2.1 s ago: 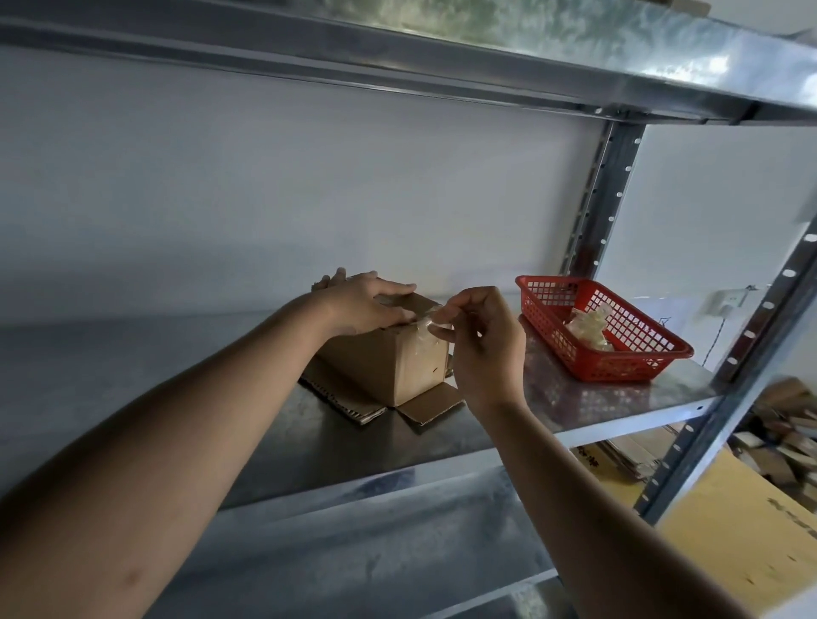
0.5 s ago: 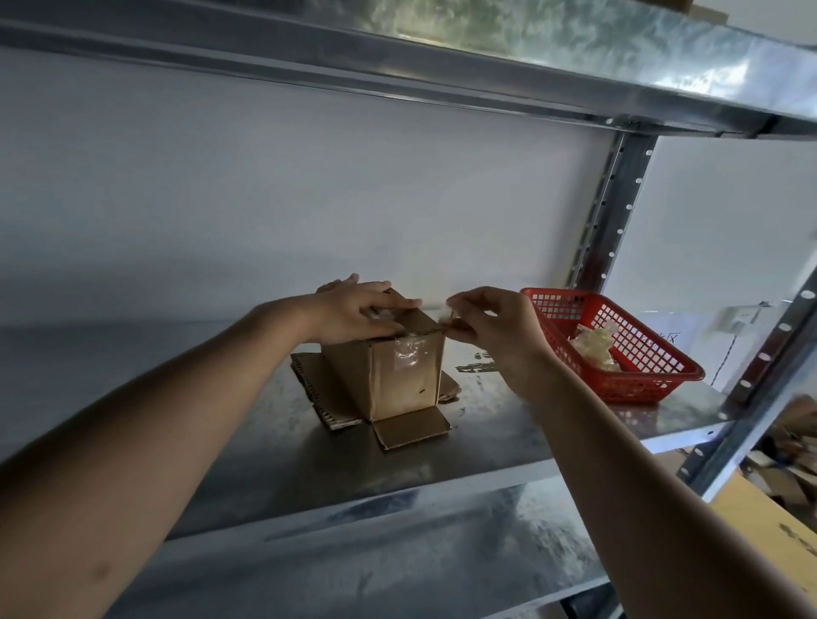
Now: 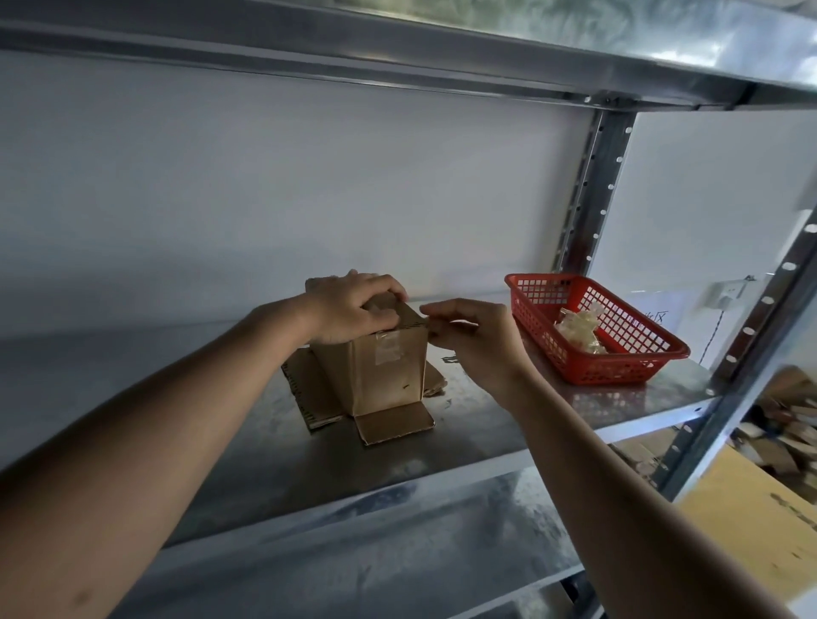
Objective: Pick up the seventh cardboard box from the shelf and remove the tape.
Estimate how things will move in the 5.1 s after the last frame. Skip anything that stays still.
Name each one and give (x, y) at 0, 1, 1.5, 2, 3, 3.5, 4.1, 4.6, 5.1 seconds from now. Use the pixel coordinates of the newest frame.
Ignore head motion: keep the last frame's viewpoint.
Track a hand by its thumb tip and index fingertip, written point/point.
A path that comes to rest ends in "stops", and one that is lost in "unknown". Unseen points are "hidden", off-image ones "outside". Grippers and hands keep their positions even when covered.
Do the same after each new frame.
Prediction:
small brown cardboard box with white shipping label: (371, 361) (408, 365) (474, 364) (510, 368) (469, 361) (463, 361) (417, 359) (397, 349) (399, 351)
strip of clear tape: (426, 322) (460, 318) (544, 296) (580, 325) hidden hidden hidden hidden hidden
strip of clear tape: hidden hidden hidden hidden (509, 325) (506, 322) (470, 310) (444, 300) (447, 302)
left hand: (398, 312)/(409, 303) (446, 328)/(440, 305) (523, 324)/(503, 304) (560, 329)/(538, 306) (478, 291)/(482, 280) (471, 295)/(471, 283) (463, 293)/(404, 300) (380, 317)/(429, 294) (434, 302)/(430, 275)
right hand: (435, 327)/(424, 311) (477, 312)/(469, 314) (547, 292)/(544, 285) (590, 324)/(581, 302) (516, 345)/(524, 326) (519, 327)/(525, 305) (487, 335)/(469, 318) (460, 313)/(453, 302) (459, 313)/(462, 301)

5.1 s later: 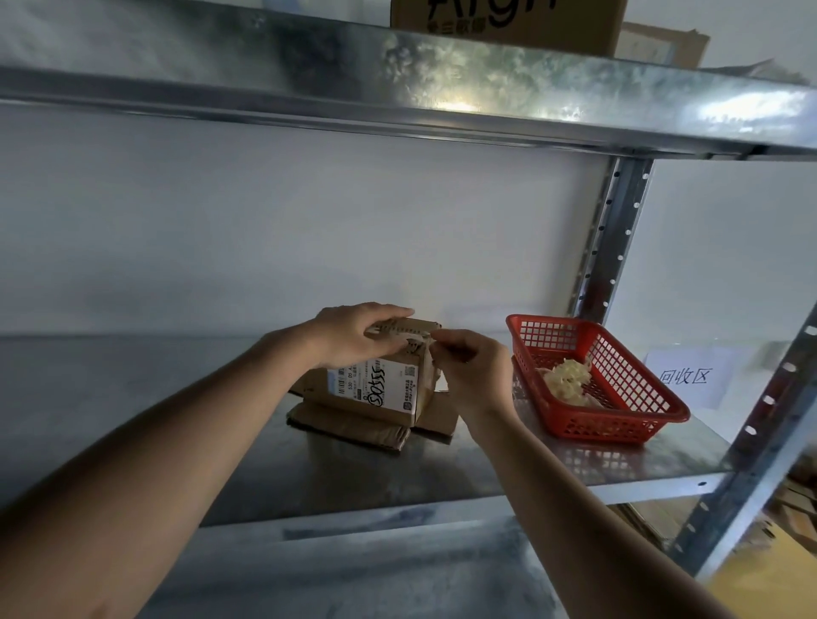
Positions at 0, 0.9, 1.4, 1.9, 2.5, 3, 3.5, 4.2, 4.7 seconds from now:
small brown cardboard box with white shipping label: (370, 380) (373, 380) (373, 370) (362, 375) (367, 378) (367, 380) (365, 385) (352, 395) (350, 396)
strip of clear tape: (420, 337) (413, 324) (388, 323) (396, 313) (405, 309) (395, 324) (387, 330) (393, 335) (397, 339)
left hand: (407, 336)/(411, 309) (405, 335)/(404, 300) (383, 338)/(339, 311) (377, 338)/(362, 338) (385, 349)/(387, 317) (370, 349)/(398, 328) (362, 353)/(390, 324) (381, 339)/(400, 333) (381, 342)/(399, 334)
right hand: (433, 349)/(432, 337) (436, 323)/(425, 315) (419, 324)/(416, 325) (415, 326)/(408, 311) (420, 305)/(434, 292) (397, 323)/(396, 318) (387, 333)/(394, 308) (412, 338)/(401, 334) (401, 337)/(403, 336)

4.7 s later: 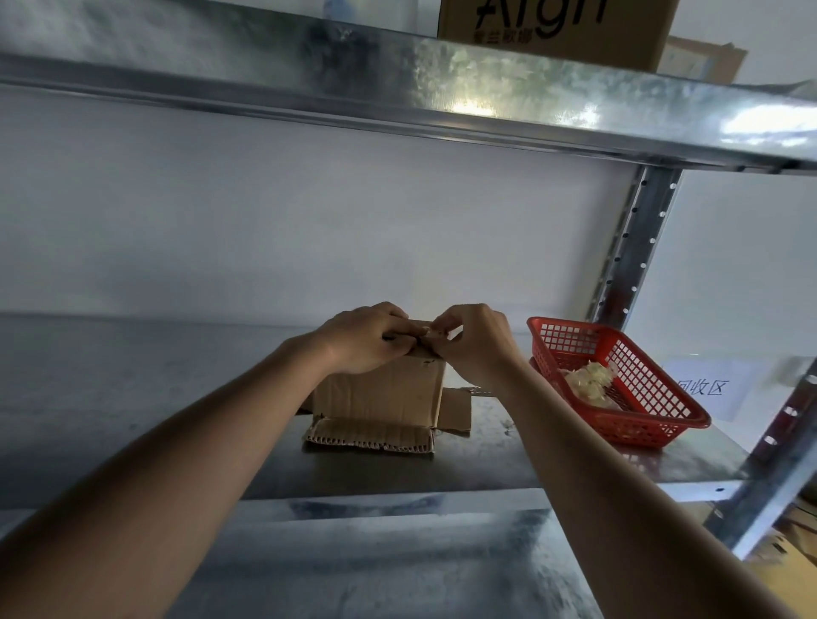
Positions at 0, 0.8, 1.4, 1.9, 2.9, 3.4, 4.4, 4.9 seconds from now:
small brown cardboard box with white shipping label: (379, 387) (383, 383) (378, 387) (380, 389) (377, 385) (376, 384) (372, 377) (420, 385)
strip of clear tape: (426, 334) (447, 355) (441, 352) (441, 357) (443, 368) (442, 370) (441, 374) (500, 362)
left hand: (411, 336)/(428, 329) (410, 333)/(421, 331) (439, 347)/(447, 322) (436, 342)/(448, 324) (428, 337)/(445, 322) (427, 336)/(443, 321) (427, 334)/(437, 317) (491, 343)/(489, 326)
right hand: (431, 332)/(431, 332) (450, 359)/(461, 355) (440, 344)/(440, 354) (441, 363)/(450, 367) (446, 371)/(451, 366) (434, 346)/(442, 338) (441, 374)/(456, 365) (508, 360)/(505, 350)

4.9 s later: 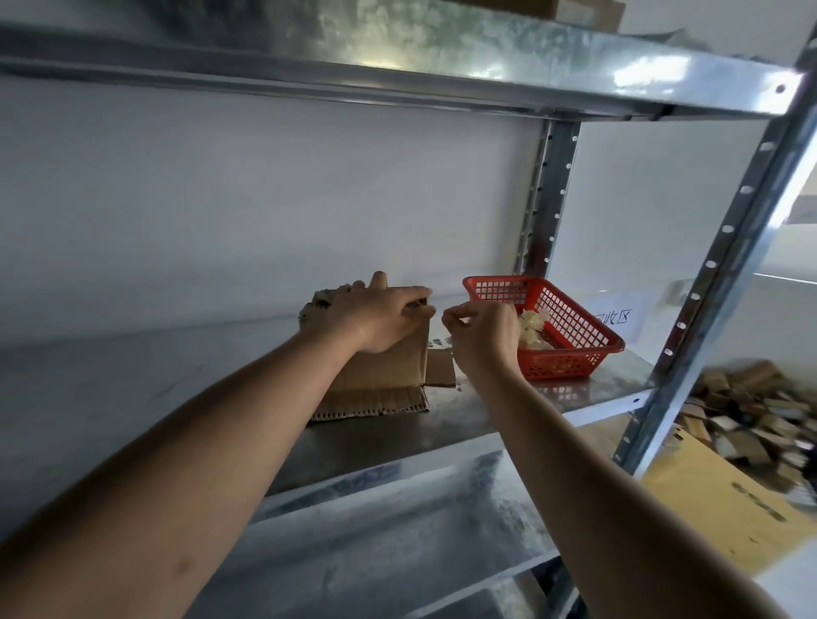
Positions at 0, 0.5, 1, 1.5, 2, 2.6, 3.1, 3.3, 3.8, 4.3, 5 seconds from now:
small brown cardboard box with white shipping label: (371, 360) (426, 359) (427, 367) (406, 364) (407, 365) (410, 348) (409, 343) (408, 340) (391, 339) (362, 332) (361, 387)
strip of clear tape: (444, 324) (510, 332) hidden hidden hidden hidden hidden hidden hidden hidden hidden
left hand: (434, 307)/(430, 291) (486, 308)/(457, 290) (481, 320)/(443, 296) (394, 357)/(361, 312) (385, 367)/(370, 331) (375, 377)/(384, 344) (377, 381)/(373, 344) (375, 368)/(352, 356) (314, 326)/(256, 240) (324, 329)/(294, 279) (349, 389)/(328, 366)
right hand: (452, 321)/(448, 312) (513, 324)/(520, 314) (502, 297)/(487, 289) (443, 316)/(442, 312) (446, 309)/(436, 283) (421, 273)/(435, 283) (417, 318)/(444, 275) (426, 290)/(448, 277) (449, 273)/(455, 268) (418, 301)/(436, 254) (379, 378)/(368, 356)

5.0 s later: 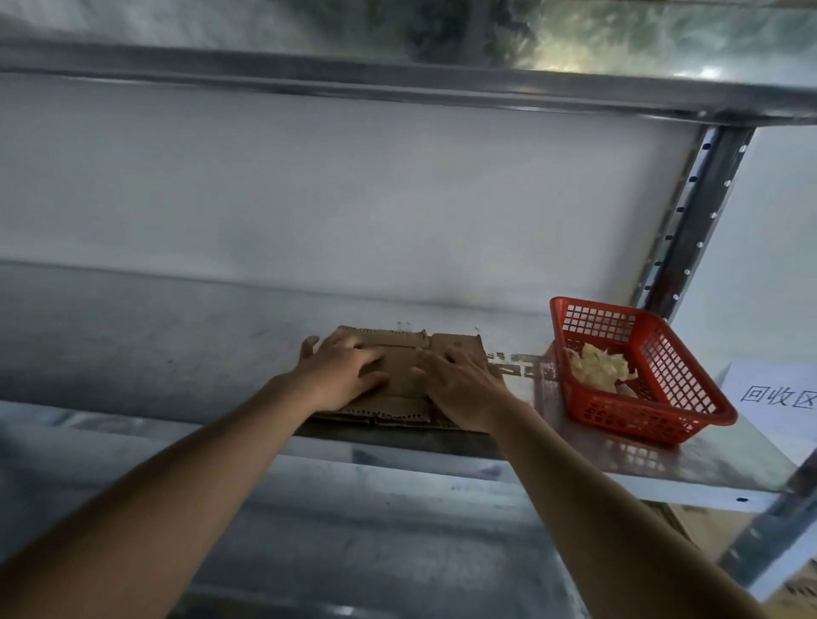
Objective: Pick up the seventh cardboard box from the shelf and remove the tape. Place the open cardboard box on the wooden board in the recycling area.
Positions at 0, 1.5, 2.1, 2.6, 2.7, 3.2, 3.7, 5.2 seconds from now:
small brown cardboard box with white shipping label: (402, 375) (556, 570) outside outside outside outside (746, 547) (699, 531)
left hand: (389, 372)/(382, 348) outside/(471, 468) outside outside outside outside/(814, 544) (804, 560)/(744, 508) outside/(783, 502)
right hand: (416, 370)/(419, 348) outside outside outside outside outside outside outside/(815, 511)

